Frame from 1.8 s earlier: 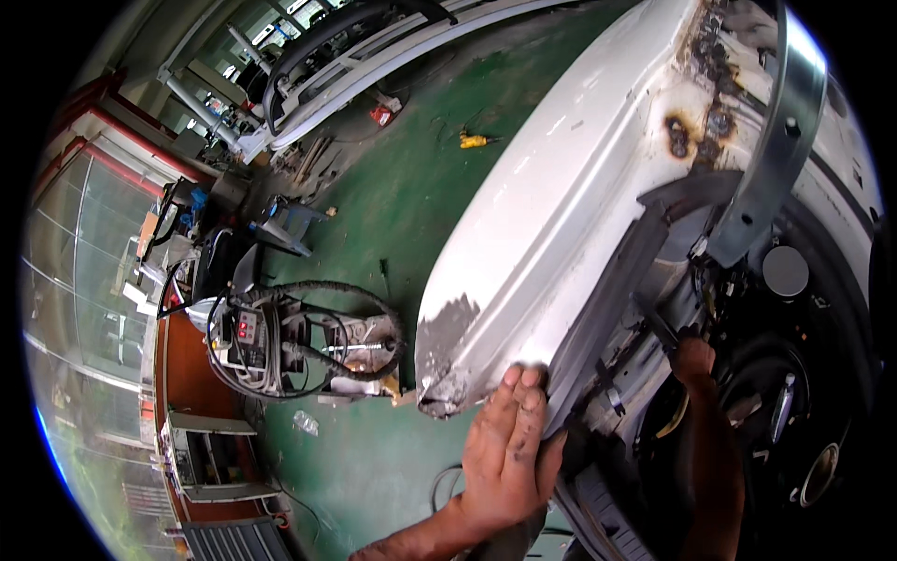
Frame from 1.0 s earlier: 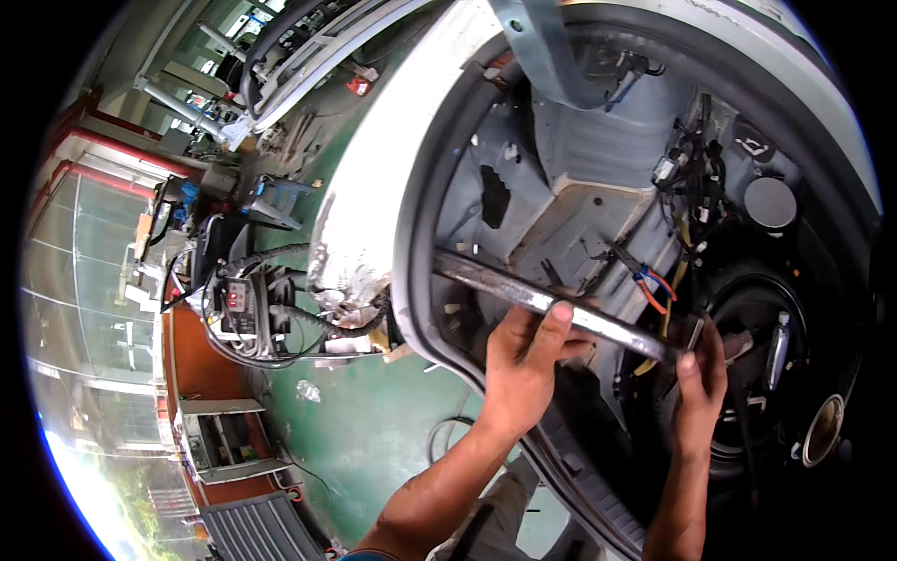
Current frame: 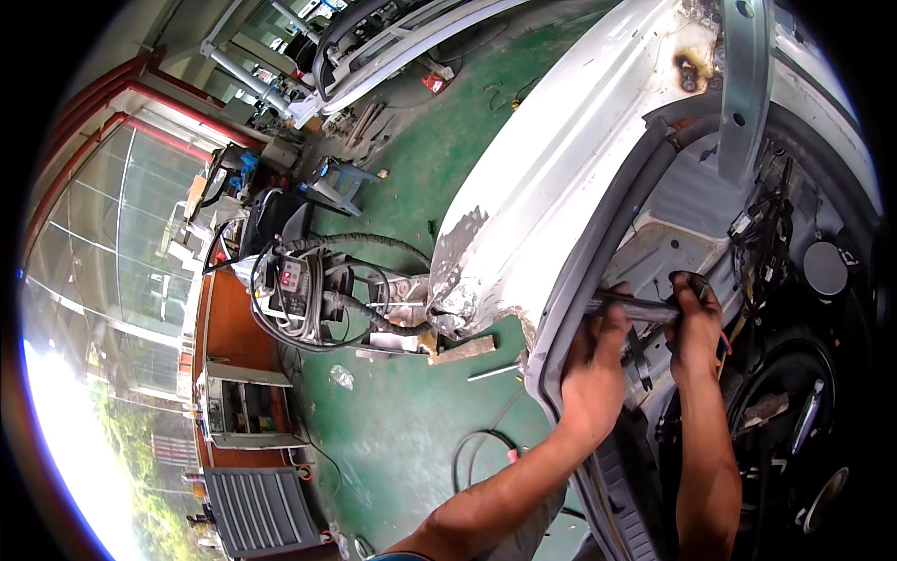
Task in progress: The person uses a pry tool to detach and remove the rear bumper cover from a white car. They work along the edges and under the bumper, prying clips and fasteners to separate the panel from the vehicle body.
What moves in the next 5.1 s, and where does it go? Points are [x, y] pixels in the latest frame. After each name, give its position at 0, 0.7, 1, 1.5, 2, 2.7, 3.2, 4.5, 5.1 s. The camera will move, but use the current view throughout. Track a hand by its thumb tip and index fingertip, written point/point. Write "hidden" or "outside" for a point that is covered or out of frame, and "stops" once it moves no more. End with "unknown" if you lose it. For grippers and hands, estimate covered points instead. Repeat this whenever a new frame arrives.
metal pry bar: [635, 309] [636, 283] [647, 288] [644, 278] [633, 274] [627, 282] [632, 278] hidden [646, 290]
left hand: [621, 311]/[611, 292] [569, 383]/[513, 341] [571, 376]/[519, 343] [573, 374]/[519, 344] [562, 373]/[514, 346] [558, 374]/[517, 345] [565, 378]/[520, 348] [569, 365]/[525, 341] [564, 368]/[525, 338]
right hand: [680, 280]/[676, 280] [664, 253]/[660, 243] [668, 256]/[662, 247] [656, 247]/[652, 243] [654, 245]/[650, 241] [652, 251]/[645, 246] [649, 247]/[643, 241] [650, 246]/[646, 245] [659, 262]/[655, 253]

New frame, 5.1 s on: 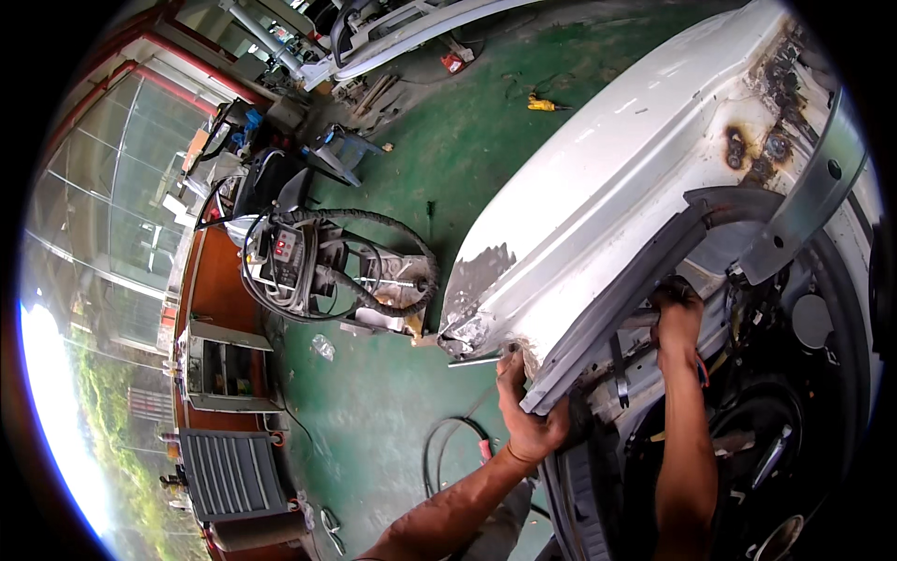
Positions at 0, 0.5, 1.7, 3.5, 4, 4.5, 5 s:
left hand: [552, 386]/[519, 354] [555, 391]/[518, 356] [557, 399]/[518, 355] [478, 470]/[471, 423] [304, 490]/[307, 497] [296, 436]/[304, 438] [225, 377]/[229, 379]
right hand: [657, 295]/[654, 285] [648, 281]/[648, 278] [652, 279]/[648, 275] [503, 518]/[499, 513] [397, 370]/[405, 368] [288, 332]/[291, 332] [257, 298]/[259, 298]

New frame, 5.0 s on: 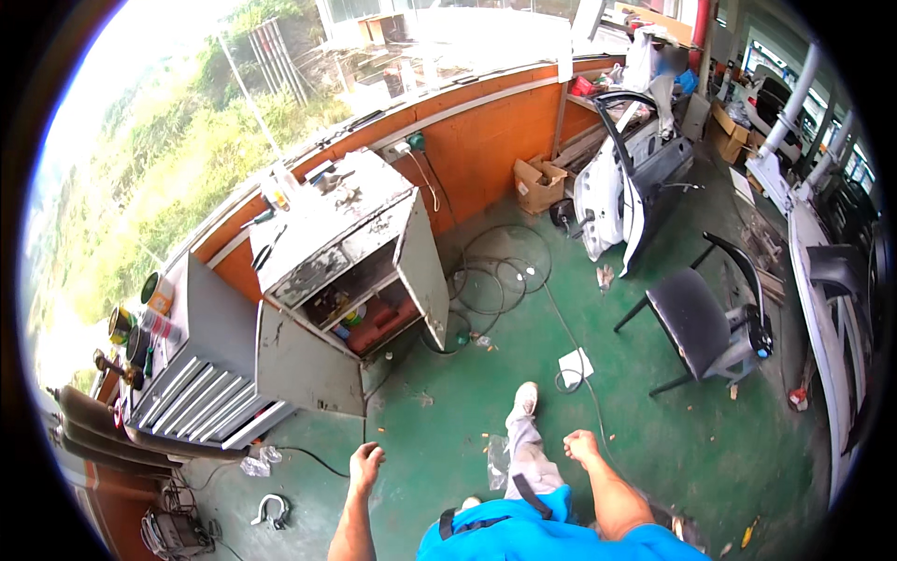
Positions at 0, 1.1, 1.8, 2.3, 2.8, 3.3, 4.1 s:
green power plug with cord: [416, 142] [414, 137] [591, 159] [560, 238] [530, 276] [514, 235] [514, 235]
green power plug with cord: hidden hidden [457, 325] [457, 325] [452, 331] [468, 200] [430, 143]
left hand: [379, 449]/[379, 446] [513, 392]/[519, 397] [510, 369]/[515, 373] [469, 333]/[457, 335] [458, 333]/[446, 342] [486, 215]/[464, 210] [463, 176]/[448, 170]
right hand: [565, 439]/[565, 440] [409, 146]/[422, 145] [583, 160]/[591, 162] [562, 244]/[562, 233] [533, 291]/[529, 280] [476, 219]/[472, 203] [424, 150]/[433, 137]

